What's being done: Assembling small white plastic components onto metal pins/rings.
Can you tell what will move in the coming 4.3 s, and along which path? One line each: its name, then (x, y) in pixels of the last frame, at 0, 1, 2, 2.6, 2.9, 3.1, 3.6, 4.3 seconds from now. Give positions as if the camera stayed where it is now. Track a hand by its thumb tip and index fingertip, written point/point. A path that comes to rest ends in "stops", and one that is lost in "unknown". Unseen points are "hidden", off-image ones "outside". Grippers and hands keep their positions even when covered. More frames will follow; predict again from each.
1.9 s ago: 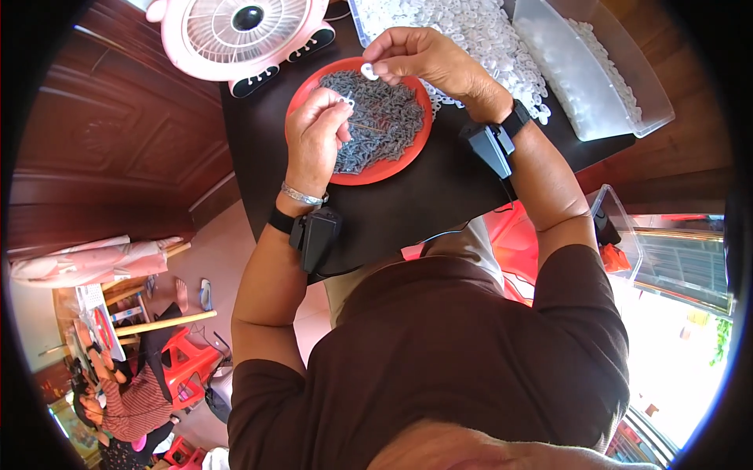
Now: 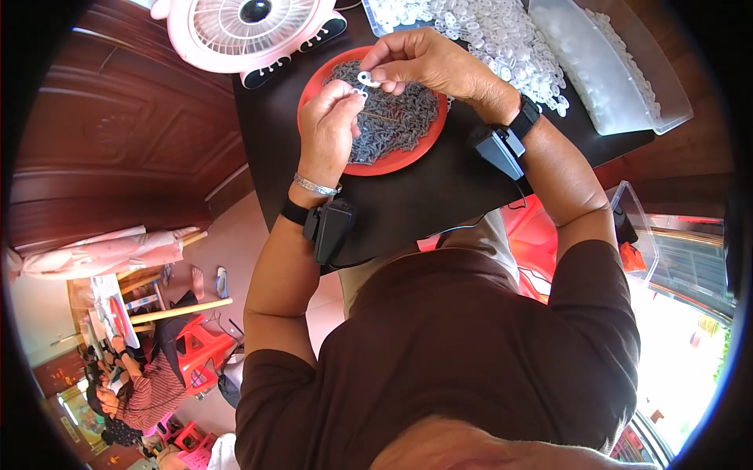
small white plastic base piece: (361, 94) (352, 87) (356, 92) (367, 51) hidden hidden hidden hidden
small white plastic cap piece: (367, 79) (360, 84) (359, 90) (367, 51) hidden hidden hidden hidden
left hand: (359, 95)/(361, 109) (349, 89)/(363, 93) (342, 88)/(361, 99) (329, 86)/(349, 97) (336, 84)/(354, 95) (342, 82)/(357, 95) (343, 81)/(357, 95) (335, 88)/(350, 96)
right hand: (374, 75)/(364, 71) (364, 103)/(355, 83) (359, 108)/(350, 87) (375, 57)/(372, 34) unknown

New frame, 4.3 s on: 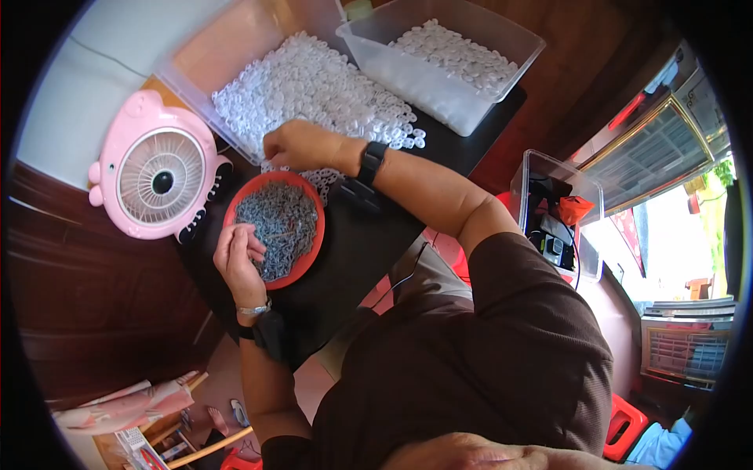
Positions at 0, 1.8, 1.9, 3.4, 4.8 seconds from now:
small white plastic base piece: hidden (236, 236) (236, 234) (248, 224) hidden
left hand: (239, 227)/(252, 228) (232, 236)/(239, 246) (233, 236)/(240, 245) (247, 227)/(256, 233) unknown
right hand: (276, 168)/(273, 162) (288, 225)/(284, 217) (287, 224)/(284, 217) (267, 208)/(260, 207) (253, 212)/(249, 208)

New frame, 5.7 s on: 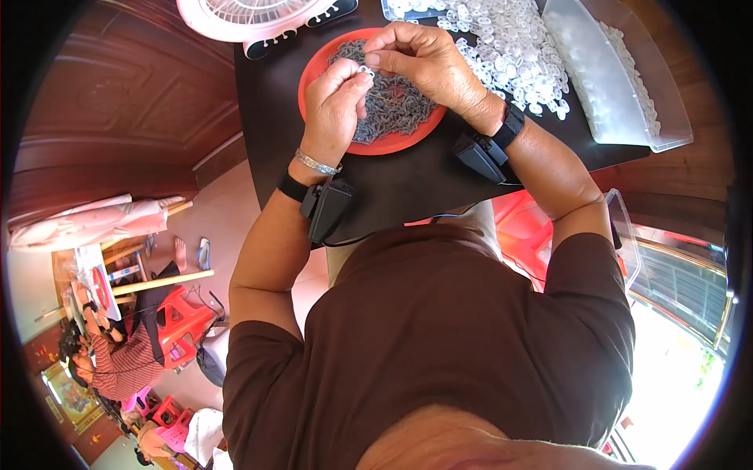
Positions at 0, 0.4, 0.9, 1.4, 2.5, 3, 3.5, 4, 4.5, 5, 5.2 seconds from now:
small white plastic cap piece: hidden hidden hidden hidden (437, 36) (378, 59) (366, 61) (373, 51) (365, 57) (358, 63) (361, 64)
left hand: (366, 74)/(370, 87) (365, 76)/(371, 88) (363, 76)/(366, 86) (364, 74)/(370, 87) (353, 70)/(360, 84) (366, 72)/(382, 79) (360, 72)/(375, 79) (355, 70)/(364, 79) (358, 73)/(363, 83) (353, 73)/(366, 80) (351, 71)/(366, 75)
right hand: (373, 59)/(366, 51) (370, 63)/(363, 58) (369, 62)/(366, 60) (365, 70)/(372, 65) (430, 30)/(430, 27) (381, 52)/(363, 47) (375, 55)/(359, 52) (382, 47)/(372, 44) (378, 55)/(368, 49) (370, 72)/(362, 61) (369, 81)/(366, 64)

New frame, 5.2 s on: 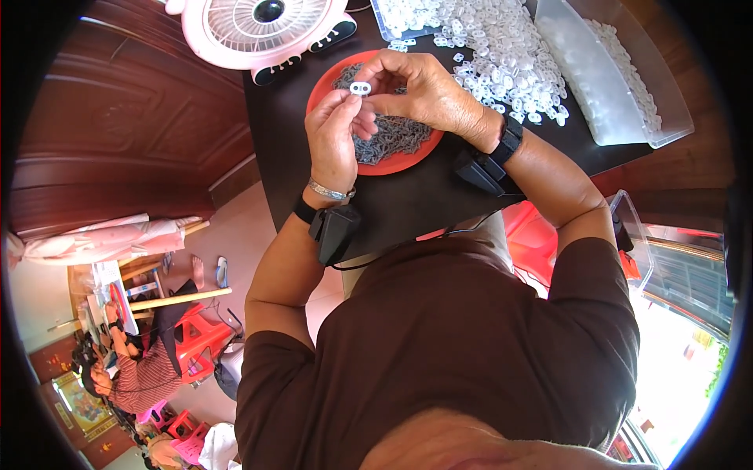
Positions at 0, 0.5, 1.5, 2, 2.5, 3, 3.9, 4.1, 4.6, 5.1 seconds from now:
small white plastic base piece: hidden hidden hidden hidden hidden (436, 61) (346, 82) (343, 81) (357, 89) (355, 89)
left hand: (352, 95)/(366, 98) (351, 93)/(368, 100) (338, 89)/(355, 98) (332, 79)/(347, 89) unknown
right hand: (370, 104)/(365, 88) (367, 116)/(356, 90) outside (471, 76)/(464, 61) (462, 64)/(460, 61) (442, 61)/(445, 58) (384, 101)/(380, 92) (379, 88)/(377, 81) (370, 66)/(384, 81) (365, 71)/(372, 85)

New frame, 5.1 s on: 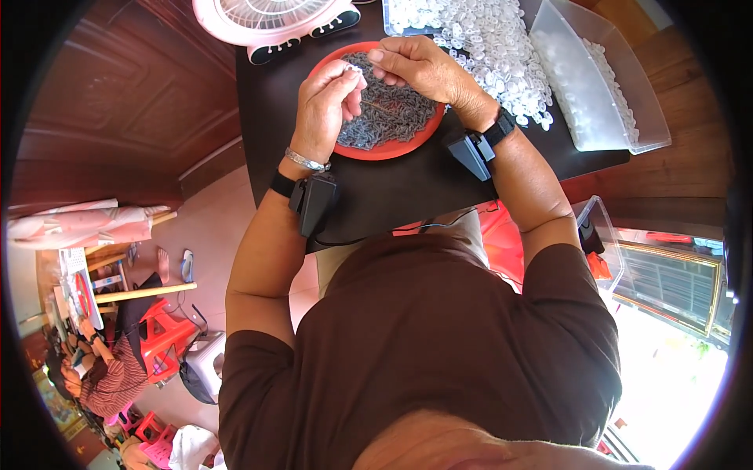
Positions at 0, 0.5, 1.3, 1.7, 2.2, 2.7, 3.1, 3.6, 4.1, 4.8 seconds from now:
small white plastic base piece: (358, 74) (362, 77) (367, 79) (370, 81) (353, 72) (360, 76) (358, 73) (356, 73) (356, 75) (343, 70)
small white plastic cap piece: hidden hidden hidden hidden hidden hidden (403, 39) (368, 66) (370, 64) (357, 78)
left hand: (355, 71)/(364, 86) (362, 75)/(367, 94) (367, 79)/(368, 96) (369, 81)/(371, 100) (354, 73)/(361, 91) (362, 77)/(366, 94) (359, 75)/(368, 91) (353, 73)/(367, 89) (356, 76)/(364, 92) (333, 70)/(350, 83)
right hand: (369, 58)/(372, 73) (371, 68)/(367, 71) (376, 67)/(373, 72) (371, 71)/(378, 76) (422, 22)/(423, 20) (440, 39)/(440, 36) (409, 38)/(402, 32) (379, 63)/(366, 56) (378, 62)/(364, 56) (367, 76)/(354, 71)

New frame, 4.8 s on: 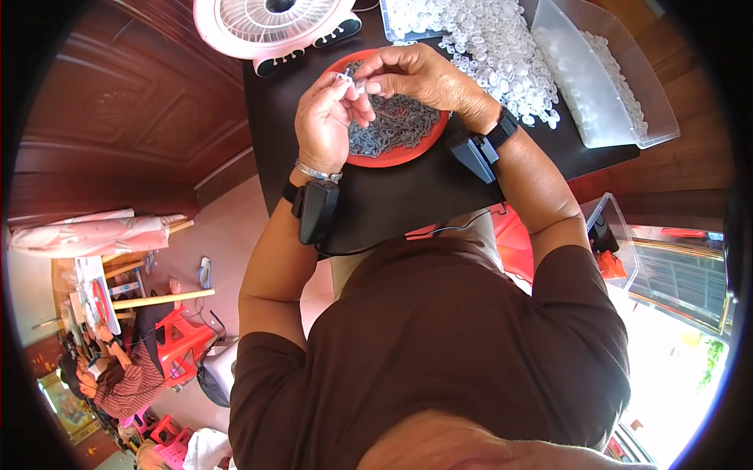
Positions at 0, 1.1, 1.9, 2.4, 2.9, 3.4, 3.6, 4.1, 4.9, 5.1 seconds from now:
small white plastic base piece: (345, 80) (361, 86) (361, 87) (363, 87) (361, 88) (359, 88) (359, 88) (355, 89) (392, 22) hidden
small white plastic cap piece: (360, 87) (367, 76) (365, 78) (367, 77) (363, 83) (362, 86) (361, 87) (356, 88) (392, 22) hidden
left hand: (336, 80)/(353, 92) (360, 86)/(372, 100) (361, 88)/(372, 101) (361, 87)/(371, 101) (360, 88)/(373, 100) (346, 83)/(365, 91) (347, 83)/(359, 87) (341, 86)/(355, 95) (336, 80)/(354, 90) (346, 79)/(363, 90)
right hand: (370, 84)/(357, 80) (367, 67)/(370, 78) (364, 71)/(367, 79) (367, 70)/(369, 77) (363, 77)/(365, 86) (358, 97)/(356, 81) (356, 105)/(355, 78) (354, 109)/(347, 83) (389, 37)/(395, 13) outside

